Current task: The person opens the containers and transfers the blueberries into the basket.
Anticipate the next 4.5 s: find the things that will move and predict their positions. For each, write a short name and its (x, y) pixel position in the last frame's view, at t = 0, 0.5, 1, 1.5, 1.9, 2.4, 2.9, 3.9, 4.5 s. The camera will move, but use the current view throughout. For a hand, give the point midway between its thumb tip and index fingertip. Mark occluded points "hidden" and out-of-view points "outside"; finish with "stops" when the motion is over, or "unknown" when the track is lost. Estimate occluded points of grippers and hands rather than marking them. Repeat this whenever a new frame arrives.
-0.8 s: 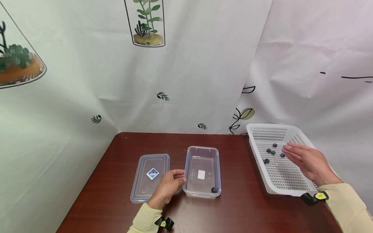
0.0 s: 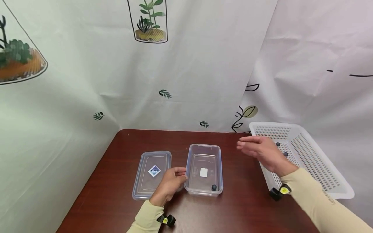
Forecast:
blueberry: (214, 187) (214, 187) (214, 187) (214, 187) (190, 181) (189, 180) (197, 162) (285, 146) (270, 162)
right hand: (239, 144) (203, 166) (194, 176) (189, 180) (188, 183) (187, 181) (196, 162) (289, 146) (301, 150)

